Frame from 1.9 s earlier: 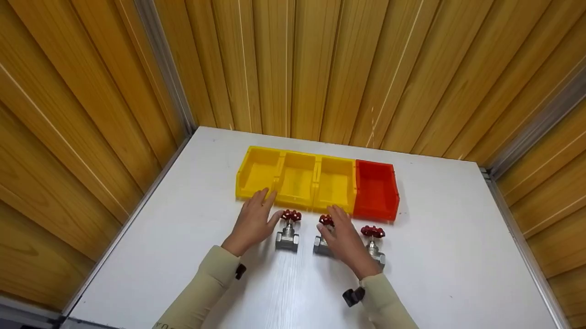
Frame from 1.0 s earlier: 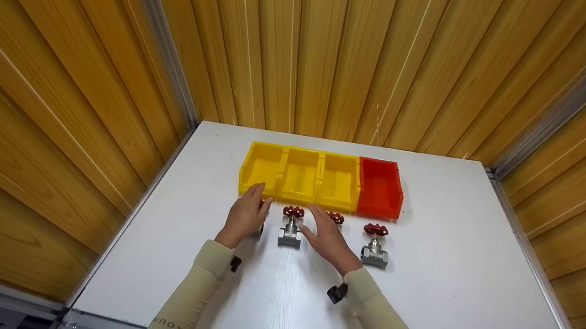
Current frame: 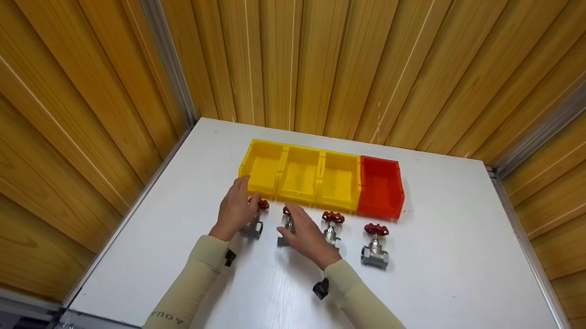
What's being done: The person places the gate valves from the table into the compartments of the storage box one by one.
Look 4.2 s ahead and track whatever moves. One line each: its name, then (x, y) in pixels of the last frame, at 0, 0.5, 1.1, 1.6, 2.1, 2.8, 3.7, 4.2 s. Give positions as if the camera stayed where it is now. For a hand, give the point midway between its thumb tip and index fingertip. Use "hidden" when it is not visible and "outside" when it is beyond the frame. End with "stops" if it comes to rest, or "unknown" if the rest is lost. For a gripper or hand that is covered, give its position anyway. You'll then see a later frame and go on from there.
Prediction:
left hand: (259, 187) (249, 186) (244, 184) (243, 179) stops
right hand: (286, 217) (276, 218) (269, 220) (264, 220) (263, 219) (261, 219) (258, 212) (259, 217)

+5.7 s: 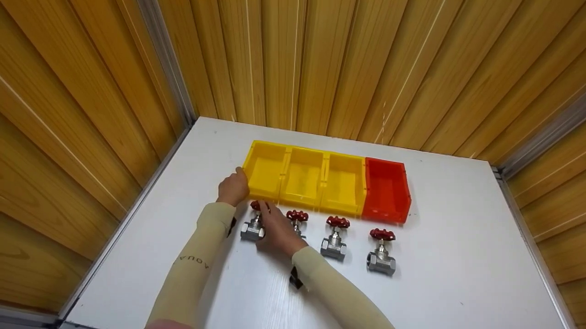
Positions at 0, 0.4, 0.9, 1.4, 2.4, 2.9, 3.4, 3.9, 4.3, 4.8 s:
metal gate valve with red handwheel: (255, 222) (256, 222) (260, 209) (265, 200) (265, 189) (265, 187) (265, 184) (264, 182) (265, 180) (264, 176)
right hand: (264, 222) (263, 223) (264, 212) (271, 203) (271, 192) (271, 190) (271, 187) (271, 183) (273, 181) (273, 178)

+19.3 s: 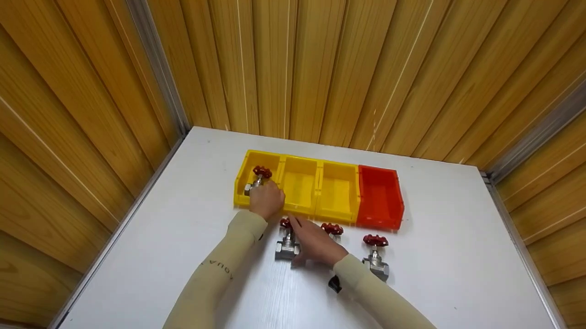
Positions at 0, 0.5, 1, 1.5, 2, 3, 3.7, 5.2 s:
metal gate valve with red handwheel: (288, 240) (288, 240) (288, 240) (287, 240) (288, 238) (291, 231) (293, 223) (295, 209)
right hand: (294, 240) (295, 242) (295, 242) (295, 241) (295, 238) (297, 232) (300, 224) (302, 210)

